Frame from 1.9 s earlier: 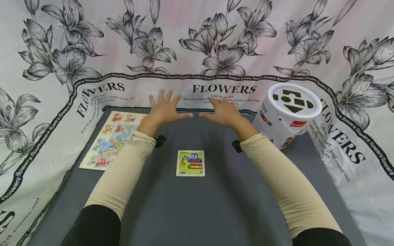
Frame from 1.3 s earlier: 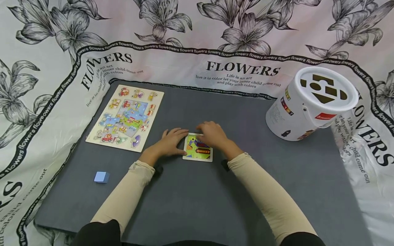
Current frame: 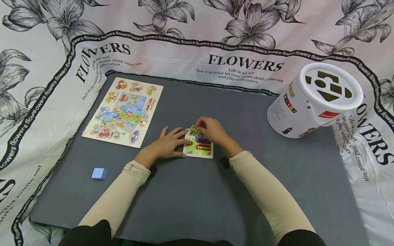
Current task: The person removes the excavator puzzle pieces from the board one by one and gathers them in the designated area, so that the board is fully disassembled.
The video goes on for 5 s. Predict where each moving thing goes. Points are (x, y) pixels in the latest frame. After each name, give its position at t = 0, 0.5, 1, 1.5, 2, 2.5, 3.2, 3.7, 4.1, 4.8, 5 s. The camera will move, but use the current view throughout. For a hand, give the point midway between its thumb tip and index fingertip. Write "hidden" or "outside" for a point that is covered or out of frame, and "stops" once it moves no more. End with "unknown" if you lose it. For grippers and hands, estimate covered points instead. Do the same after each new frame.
green top-left corner puzzle piece: (194, 131) (220, 135) stops
green and purple top-edge puzzle piece: (200, 136) (200, 136) (200, 136) (200, 136) (199, 134) (206, 131) (229, 137) (227, 137) hidden hidden hidden
right hand: (200, 128) (225, 132) (220, 131) (200, 136) (200, 135) (208, 128) (232, 133) (229, 132) (211, 135) stops

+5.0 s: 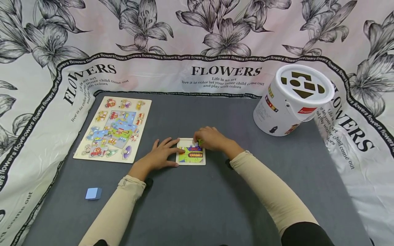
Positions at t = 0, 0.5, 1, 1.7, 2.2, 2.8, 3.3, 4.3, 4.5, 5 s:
purple cab top-right corner puzzle piece: (199, 143) (213, 137) (232, 142) stops
green and orange left-edge puzzle piece: (183, 151) (183, 151) (183, 151) (183, 151) (182, 150) (182, 149) (182, 148) (200, 144) (207, 147) (209, 152)
right hand: (200, 144) (215, 134) (233, 139) (208, 141) (184, 148) (184, 147) (183, 149) (202, 143) (209, 147) (211, 150)

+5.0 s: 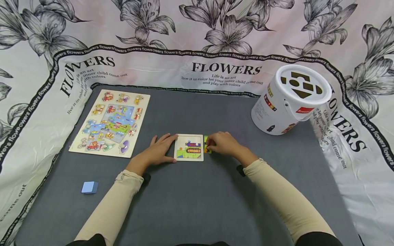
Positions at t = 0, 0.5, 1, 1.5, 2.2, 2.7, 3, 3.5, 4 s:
right hand: (210, 147) (201, 144) (190, 146) (190, 146) (191, 144) stops

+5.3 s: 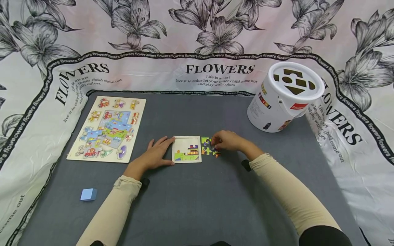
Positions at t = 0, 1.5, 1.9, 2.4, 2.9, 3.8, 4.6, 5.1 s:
purple and orange right-edge puzzle piece: (195, 149) (194, 148) (194, 149) (215, 144) (227, 151) hidden (227, 149) (227, 149)
right hand: (216, 146) (196, 150) (195, 151) (215, 147) (229, 153) (206, 149) (183, 154) (183, 152)

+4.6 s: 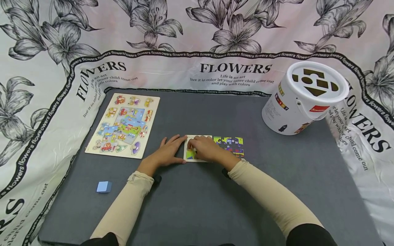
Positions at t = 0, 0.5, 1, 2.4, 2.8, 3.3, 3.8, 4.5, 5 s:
green and blue bottom-left corner puzzle piece: (190, 155) (191, 153) (200, 152) (218, 163) stops
green bottom-edge puzzle piece: hidden hidden hidden (198, 155) (198, 155) (198, 154) (213, 154) (229, 162) (229, 164)
right hand: (195, 153) (195, 151) (202, 147) (200, 153) (200, 152) (200, 151) (214, 150) (229, 159) (215, 155)

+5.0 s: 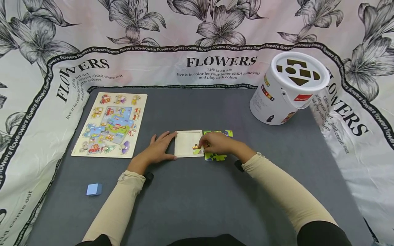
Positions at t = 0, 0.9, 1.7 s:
green bottom-right corner puzzle piece: (197, 150) (199, 150) (204, 147)

